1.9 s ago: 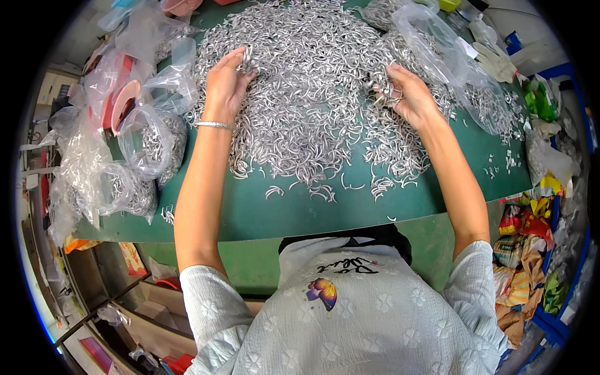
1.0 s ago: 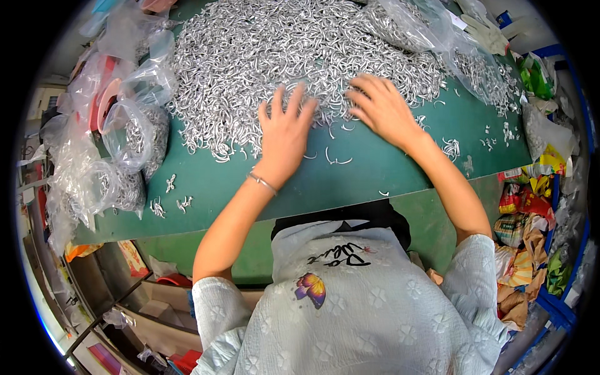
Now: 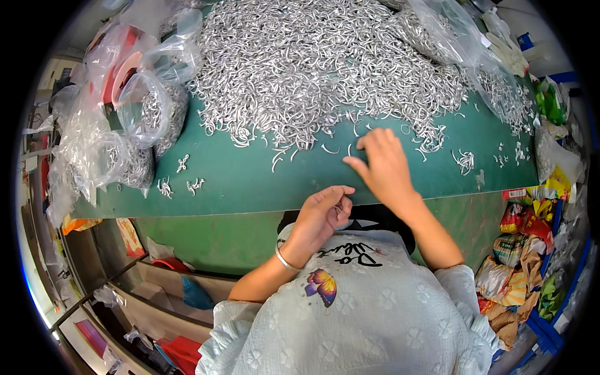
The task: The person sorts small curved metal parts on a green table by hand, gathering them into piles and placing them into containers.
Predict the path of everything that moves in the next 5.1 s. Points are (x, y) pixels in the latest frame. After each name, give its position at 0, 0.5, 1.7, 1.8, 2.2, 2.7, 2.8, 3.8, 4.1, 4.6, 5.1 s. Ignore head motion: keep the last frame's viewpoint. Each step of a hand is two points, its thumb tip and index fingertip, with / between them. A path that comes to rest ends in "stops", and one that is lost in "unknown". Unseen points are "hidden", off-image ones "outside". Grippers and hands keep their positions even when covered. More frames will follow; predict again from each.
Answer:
large heap of curved metal parts: (314, 67) (312, 67) (297, 73) (296, 74) (294, 73) (294, 73) (294, 73) (303, 72) (307, 70) (313, 65) (313, 65)
small bunch of curved metal parts: hidden hidden (280, 166) (280, 165) (283, 167) (250, 176) (257, 181) (252, 193) (262, 203) (272, 198) (282, 192)
left hand: (334, 190)/(352, 190) (332, 182)/(345, 179) (275, 166)/(266, 158) (280, 167)/(269, 160) (282, 169)/(275, 166) (251, 178)/(254, 159) (260, 173)/(261, 158) (243, 184)/(247, 163) (256, 185)/(255, 165) (275, 186)/(286, 170) (269, 166)/(281, 158)
right hand: (354, 154)/(363, 150) (350, 144)/(357, 132) (330, 156)/(327, 137) (323, 159)/(318, 142) (335, 164)/(334, 150) (288, 170)/(291, 164) (307, 161)/(312, 154) (309, 160)/(303, 152) (354, 134)/(356, 131) (323, 145)/(323, 141) (336, 181)/(335, 167)

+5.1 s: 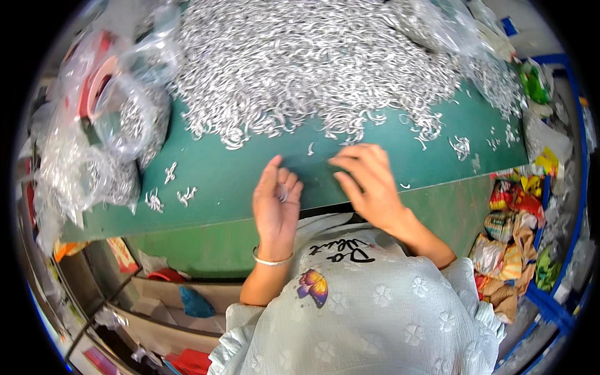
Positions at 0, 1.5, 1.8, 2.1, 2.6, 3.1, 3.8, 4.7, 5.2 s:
large heap of curved metal parts: (300, 64) (300, 64) (300, 64) (307, 51) (308, 59) stops
left hand: (265, 166)/(277, 157) (431, 136)/(435, 131) (439, 162)/(455, 140) (363, 144)/(376, 130) (300, 122)/(322, 115) (322, 144)/(340, 126) (338, 133)/(349, 118) (375, 172)/(386, 157) (378, 180)/(398, 163)
right hand: (338, 177)/(338, 163) (449, 141)/(455, 132) (454, 137)/(454, 128) (408, 127)/(413, 124) (385, 149)/(387, 129) (397, 125)/(401, 121) (414, 146)/(417, 143) (396, 148)/(400, 142) (408, 162)/(410, 154)

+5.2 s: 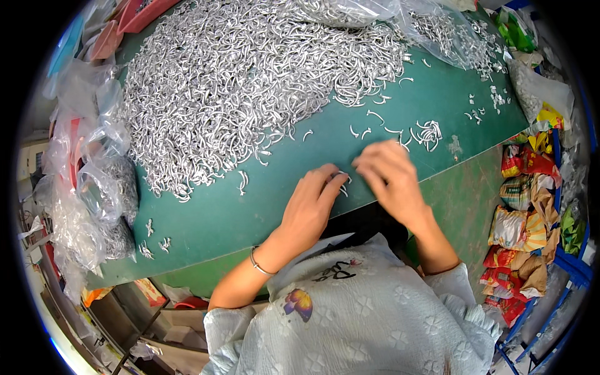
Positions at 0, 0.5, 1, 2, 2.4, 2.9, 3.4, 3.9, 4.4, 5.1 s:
curved metal part: hidden hidden hidden hidden hidden hidden hidden hidden (320, 145) (263, 192)
left hand: (331, 196)/(347, 175) (330, 208)/(345, 189) (324, 210)/(336, 190) (295, 170)/(296, 158) (346, 148)/(350, 138) (372, 159)/(385, 146) (352, 126)/(357, 118) (305, 145)/(307, 140) (298, 183)/(296, 163) (248, 190)/(239, 182)
right hand: (360, 169)/(359, 160) (341, 144)/(342, 130) (323, 165)/(314, 148) (386, 147)/(391, 132) (411, 140)/(414, 128) (407, 150)/(411, 134) (405, 141)/(415, 131) (408, 131)/(417, 122) (370, 126)/(375, 100) (280, 191)/(275, 183)

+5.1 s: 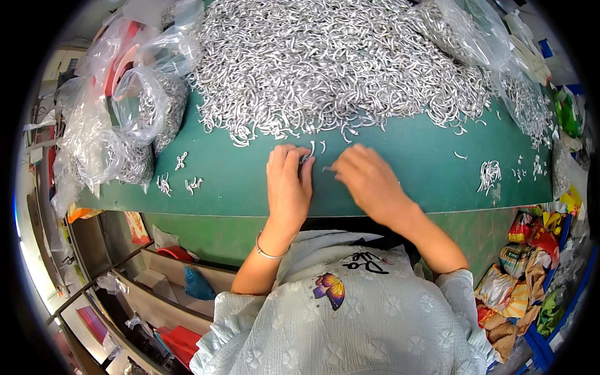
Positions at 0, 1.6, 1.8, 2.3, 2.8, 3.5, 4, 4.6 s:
large heap of curved metal parts: (328, 64) (328, 64) (328, 64) (320, 66) (323, 71) stops
pair of curved metal parts: (306, 157) (258, 181) (246, 177) (247, 182) (237, 178) stops
left hand: (309, 161)/(305, 150) (269, 185)/(262, 175) (257, 180)/(249, 171) (260, 181)/(249, 173) (274, 190)/(261, 175) (314, 167)/(314, 149) (290, 173)/(288, 165) (305, 189)/(298, 174)
right hand: (344, 174)/(343, 164) (328, 192)/(319, 170) (323, 170)/(314, 147) (323, 165)/(317, 135) (354, 155)/(349, 144) (341, 168)/(334, 149) (350, 153)/(351, 139) (340, 155)/(340, 145)

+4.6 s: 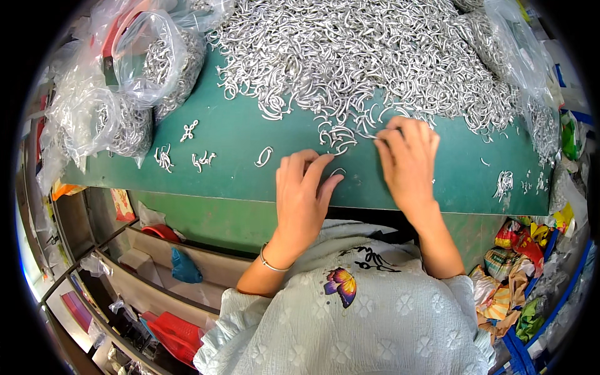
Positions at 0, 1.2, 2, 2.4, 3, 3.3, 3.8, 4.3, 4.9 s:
curved metal part: (337, 171) (312, 171) stops
short metal scraps: hidden hidden hidden hidden hidden hidden (422, 175) (415, 176) (463, 182)
left hand: (335, 176)/(331, 158) (312, 180)/(305, 167) (358, 198)/(362, 186) (367, 200)/(378, 183) (365, 196)/(372, 178) (365, 196)/(377, 177) (367, 191)/(383, 176) (363, 191)/(383, 171) (357, 185)/(371, 170)
right hand: (376, 144)/(380, 133) (346, 183)/(342, 167) (382, 170)/(383, 158) (377, 152)/(380, 146) (386, 173)/(383, 162) (405, 177)/(405, 162) (429, 182)/(438, 168) (410, 185)/(418, 172) (462, 184)/(469, 184)

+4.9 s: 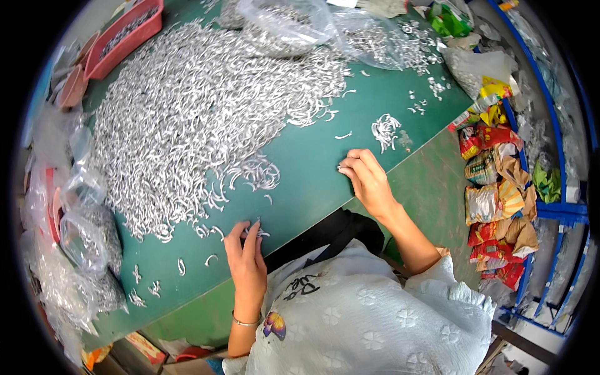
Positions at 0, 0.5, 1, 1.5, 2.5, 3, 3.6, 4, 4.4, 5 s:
short metal scraps: (339, 168) (418, 108) stops
thin curved metal part: (343, 136) (343, 136) (335, 150) hidden hidden hidden hidden hidden hidden hidden
left hand: (257, 240)/(256, 224) (258, 236)/(258, 222) (290, 219)/(293, 203) (301, 217)/(305, 196) (299, 203)/(292, 184) (258, 220)/(250, 215) (256, 223)/(250, 217) (251, 223)/(245, 217) (260, 222)/(255, 211) (235, 258)/(227, 249)
right hand: (345, 167)/(349, 163) (423, 108)/(425, 106) (339, 153)/(341, 146) (318, 170)/(314, 152) (305, 164)/(297, 151) (300, 224)/(293, 216) (308, 162)/(311, 145) (284, 224)/(276, 210) (322, 177)/(325, 162) (270, 219)/(262, 205)

